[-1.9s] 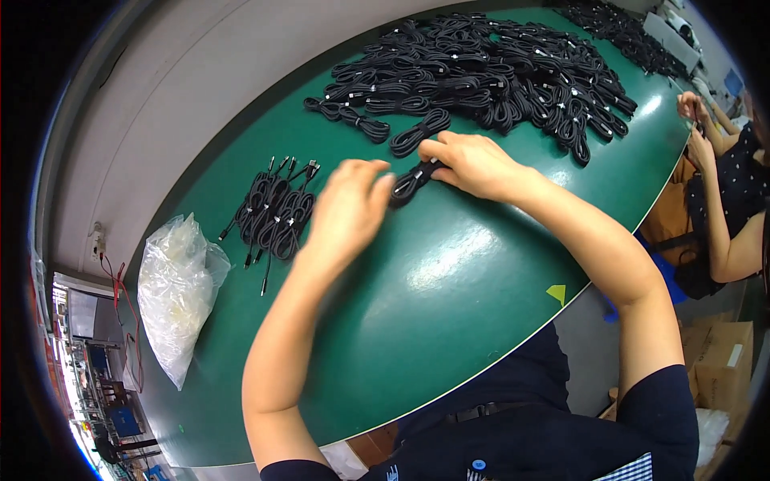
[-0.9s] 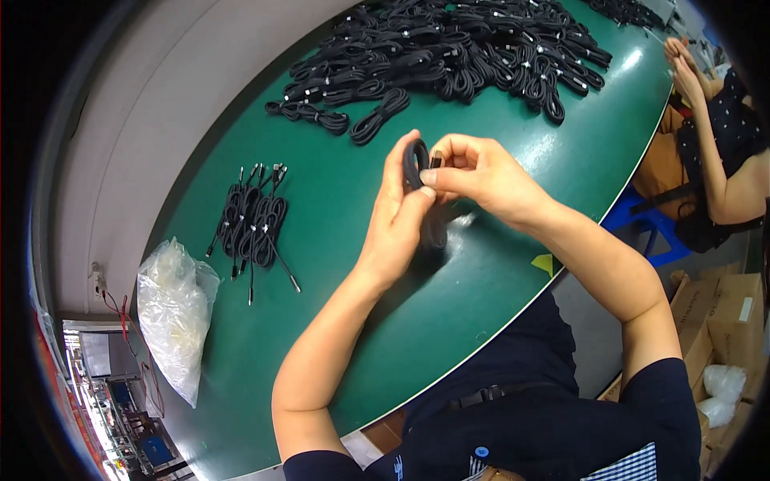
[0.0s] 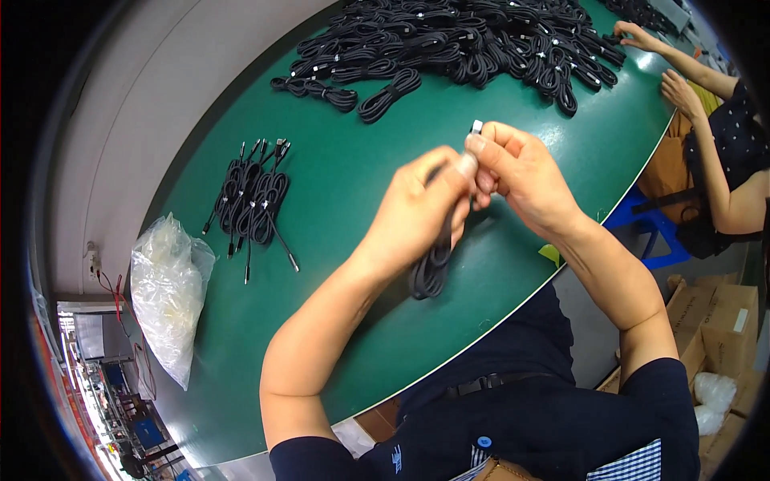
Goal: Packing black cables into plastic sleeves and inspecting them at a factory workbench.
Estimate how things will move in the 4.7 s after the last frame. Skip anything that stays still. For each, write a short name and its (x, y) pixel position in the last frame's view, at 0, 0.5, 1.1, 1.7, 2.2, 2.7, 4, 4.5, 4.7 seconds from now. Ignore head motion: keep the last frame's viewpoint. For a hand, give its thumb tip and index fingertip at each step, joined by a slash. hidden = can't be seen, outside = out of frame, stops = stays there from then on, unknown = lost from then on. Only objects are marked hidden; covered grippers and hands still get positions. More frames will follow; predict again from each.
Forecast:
coiled black cable: (436, 234) (472, 134) (447, 172) (446, 237) (441, 240) (442, 241) (449, 172) (478, 192) (480, 208)
left hand: (459, 148)/(465, 177) (438, 173)/(438, 226) (455, 154)/(456, 144) (455, 155)/(456, 171) (476, 177)/(476, 198) (473, 220)/(469, 228) (459, 169)/(455, 150) (478, 186)/(470, 184) (474, 182)/(467, 191)
right hand: (470, 143)/(473, 162) (486, 109)/(481, 122) (473, 131)/(473, 127) (452, 209)/(453, 201) (502, 152)/(502, 153) (483, 194)/(480, 191) (457, 136)/(463, 135) (483, 182)/(488, 175) (478, 200)/(483, 182)

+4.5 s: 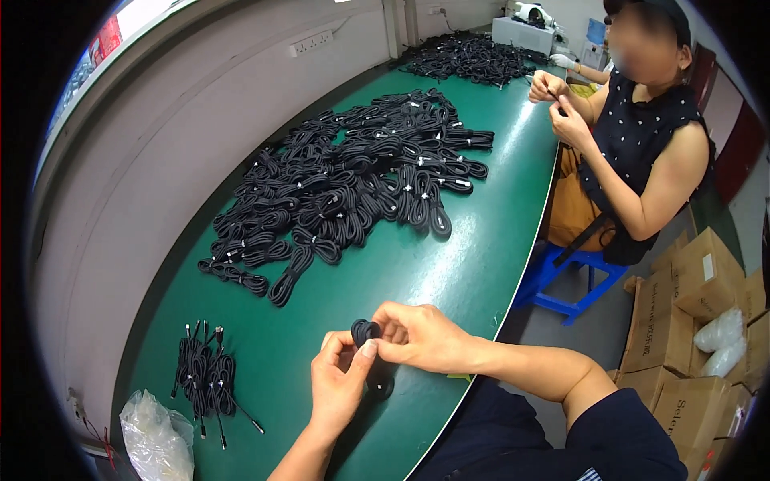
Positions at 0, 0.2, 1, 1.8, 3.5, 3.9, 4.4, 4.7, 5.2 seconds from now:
coiled black cable: (372, 354) (377, 366) (356, 391) (354, 404) (370, 353) (344, 372) (355, 396) (345, 387) (360, 402)
left hand: (373, 346)/(368, 344) (368, 345)/(367, 351) (338, 330)/(349, 336) (348, 346)/(361, 361) (358, 339)/(365, 331) (371, 343)/(358, 349) (360, 333)/(370, 336) (372, 359)/(377, 366) (377, 386)/(383, 392)
right hand: (375, 343)/(380, 332) (377, 357)/(378, 339) (355, 374)/(357, 368) (377, 338)/(372, 339) (367, 330)/(365, 319) (379, 336)/(379, 329) (367, 359)/(364, 350) (387, 320)/(387, 318) (370, 359)/(369, 356)

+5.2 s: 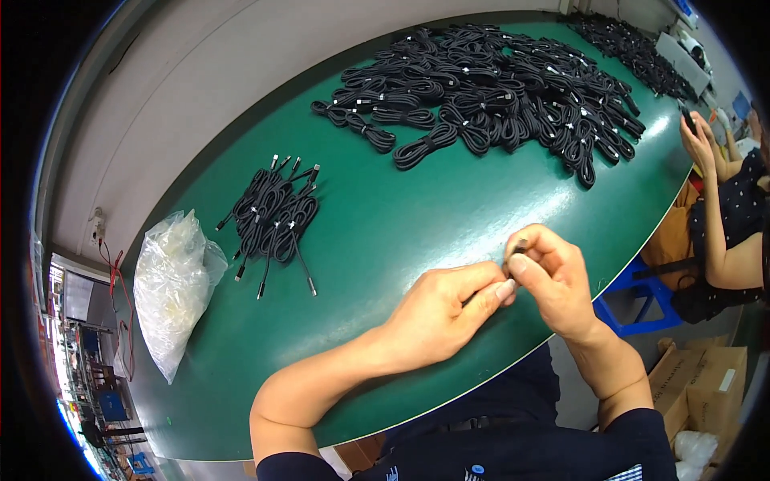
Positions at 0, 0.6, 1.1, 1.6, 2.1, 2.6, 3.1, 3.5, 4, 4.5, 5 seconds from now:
coiled black cable: (481, 295) (361, 250) (296, 225) (296, 225) (296, 225) (296, 225) (296, 225) (296, 225) (296, 225) (296, 225) hidden
coiled black cable: (425, 146) (419, 152) (450, 213) (433, 273) (447, 302) (436, 238) (476, 216) (460, 212) (449, 273) (453, 269) (304, 207)
left hand: (499, 286)/(494, 297) (343, 177)/(332, 143) (436, 184)/(442, 188) (456, 190)/(464, 215) (491, 231)/(488, 261) (417, 180)/(444, 194) (482, 237)/(477, 202) (474, 215)/(467, 201) (464, 198)/(467, 210) (488, 250)/(482, 269) (314, 186)/(297, 163)
right hand: (509, 254)/(504, 252) (421, 160)/(418, 148) (456, 188)/(460, 184) (450, 235)/(462, 236) (500, 206)/(503, 230) (464, 274)/(462, 239) (498, 197)/(496, 203) (482, 214)/(483, 202) (463, 234)/(469, 230) (507, 215)/(506, 220) (407, 144)/(415, 151)

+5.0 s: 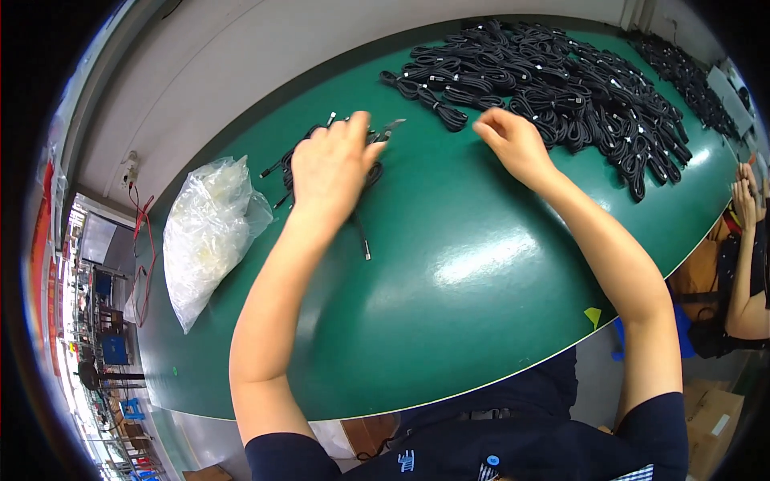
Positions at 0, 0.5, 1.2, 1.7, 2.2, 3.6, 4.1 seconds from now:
coiled black cable: (367, 172) (369, 183) (372, 198) stops
coiled black cable: (442, 109) (453, 153) (537, 243) (528, 246) (492, 200) (528, 251) (513, 289)
left hand: (380, 152)/(366, 127) (427, 160)/(421, 124) (552, 185)/(555, 206) (556, 230)/(547, 247) (465, 139)/(488, 155) (532, 217)/(532, 224) (551, 248)/(545, 264)
right hand: (476, 128)/(481, 136) (479, 148)/(479, 139) (543, 235)/(541, 232) (573, 209)/(563, 213) (523, 261)/(536, 211) (539, 244)/(545, 231) (581, 233)/(580, 227)

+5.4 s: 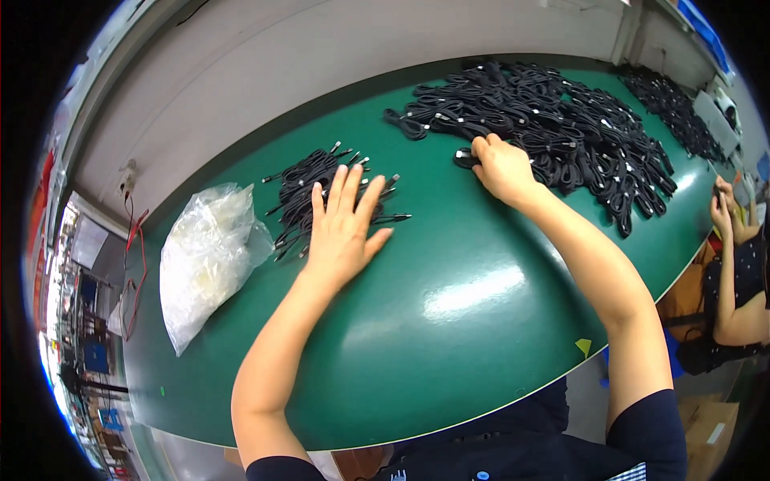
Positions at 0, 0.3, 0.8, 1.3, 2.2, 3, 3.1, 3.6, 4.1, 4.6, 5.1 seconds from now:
coiled black cable: (474, 159) (502, 206) (516, 305) (521, 292) (526, 254) (544, 279) (535, 281) (514, 300) (513, 307) (363, 198) (368, 218)
coiled black cable: hidden (471, 126) (471, 126) (471, 126) (471, 126) (471, 126) (471, 126) (471, 126) (471, 126) (461, 124) (465, 155)
left hand: (386, 229)/(385, 178) (488, 213)/(471, 178) (526, 245)/(531, 260) (546, 280)/(542, 284) (502, 199)/(527, 222) (550, 245)/(547, 252) (551, 246)/(546, 253) (557, 294)/(548, 302) (540, 302)/(536, 307) (368, 186)/(351, 158) (449, 205)/(448, 184)
right hand: (484, 160)/(485, 151) (498, 200)/(506, 196) (524, 281)/(523, 280) (559, 266)/(554, 270) (541, 283)/(547, 256) (566, 256)/(579, 245) (561, 264)/(570, 255) (587, 272)/(589, 270) (551, 278)/(547, 277) (472, 138)/(475, 127) (463, 164)/(461, 135)

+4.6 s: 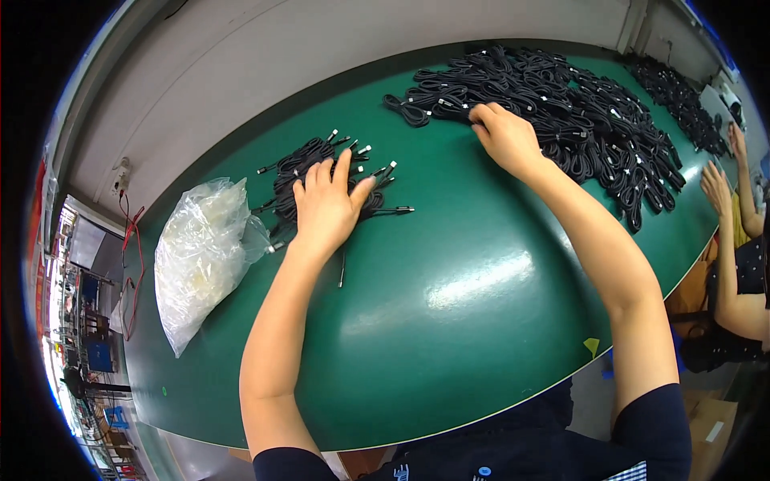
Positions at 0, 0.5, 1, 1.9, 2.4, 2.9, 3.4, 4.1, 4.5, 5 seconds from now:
coiled black cable: (361, 192) (367, 213) (367, 213) (367, 213) (367, 213) (367, 213) (367, 213) (367, 213) hidden hidden
coiled black cable: (463, 113) (468, 146) (530, 245) (543, 328) (536, 273) (559, 272) (553, 287) (553, 293) (418, 218) (403, 209)
left hand: (366, 180)/(347, 150) (452, 201)/(451, 178) (512, 213)/(520, 220) (562, 274)/(553, 299) (494, 211)/(518, 233) (554, 254)/(546, 236) (554, 247)/(552, 252) (560, 291)/(548, 292) (433, 200)/(428, 191) (498, 193)/(498, 167)
right hand: (475, 128)/(478, 116) (466, 156)/(464, 125) (515, 242)/(527, 205) (578, 251)/(576, 257) (545, 287)/(548, 264) (557, 245)/(550, 245) (558, 257)/(556, 257) (596, 264)/(592, 267) (568, 149)/(574, 146) (561, 172)/(554, 154)

